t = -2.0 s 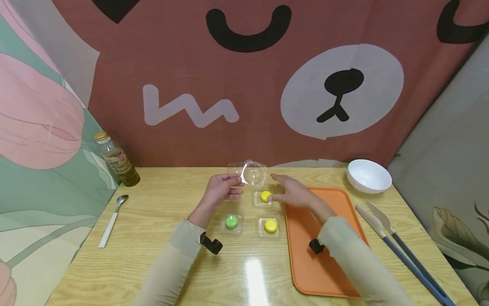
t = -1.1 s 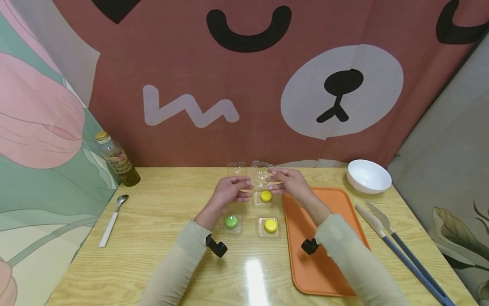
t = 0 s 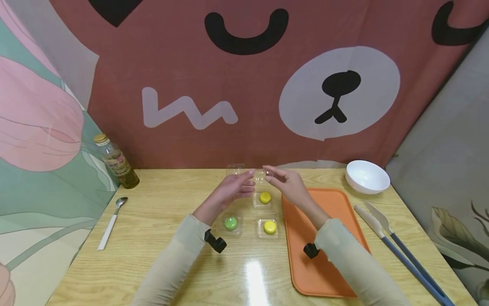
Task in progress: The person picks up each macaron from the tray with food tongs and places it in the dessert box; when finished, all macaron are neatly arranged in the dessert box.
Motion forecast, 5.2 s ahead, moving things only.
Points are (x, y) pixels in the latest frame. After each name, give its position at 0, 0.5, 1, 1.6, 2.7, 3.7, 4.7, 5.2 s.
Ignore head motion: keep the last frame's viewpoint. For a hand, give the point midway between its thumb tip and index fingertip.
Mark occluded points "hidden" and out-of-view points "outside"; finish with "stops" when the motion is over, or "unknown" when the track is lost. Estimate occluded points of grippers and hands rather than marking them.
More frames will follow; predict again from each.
clear plastic dessert box lid: (260, 176) (263, 180) (264, 189) (264, 193) (263, 198) stops
left hand: (255, 175) (259, 173) (262, 185) (261, 192) (259, 196) (257, 197) (256, 192) (228, 169)
right hand: (266, 171) (271, 175) (272, 185) (271, 193) (269, 196) (267, 197) (270, 193) (283, 196)

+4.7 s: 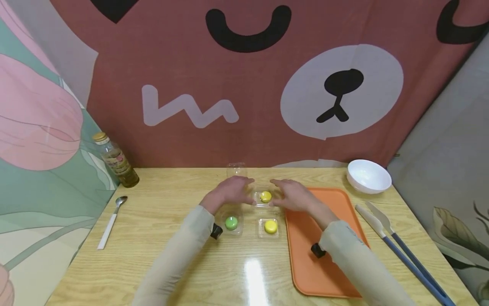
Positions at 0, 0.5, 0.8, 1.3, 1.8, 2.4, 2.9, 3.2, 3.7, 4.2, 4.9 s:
clear plastic dessert box lid: (238, 170) (238, 170) (238, 170) (238, 170) (238, 170) (238, 171) (237, 169) (240, 164) (258, 166) (268, 177) (266, 187)
left hand: (257, 191) (229, 169) (224, 173) (228, 174) (229, 176) (231, 177) (229, 173) (231, 169) (249, 169) (258, 179) (262, 187)
right hand: (271, 192) (284, 195) (283, 204) (280, 213) (279, 215) (279, 216) (280, 219) (281, 210) (278, 184) (277, 175) (274, 175)

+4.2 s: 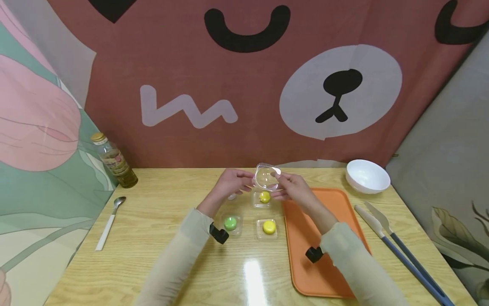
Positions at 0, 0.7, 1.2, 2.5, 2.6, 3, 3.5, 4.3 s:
clear plastic dessert box lid: (267, 177) (265, 187) (262, 192) (264, 193) (264, 194) (263, 200) (263, 213) (267, 224)
left hand: (257, 179) (261, 188) (261, 180) (262, 186) (263, 187) (263, 193) (262, 213) (266, 225)
right hand: (276, 176) (273, 175) (272, 174) (273, 190) (272, 191) (272, 198) (271, 214) (277, 225)

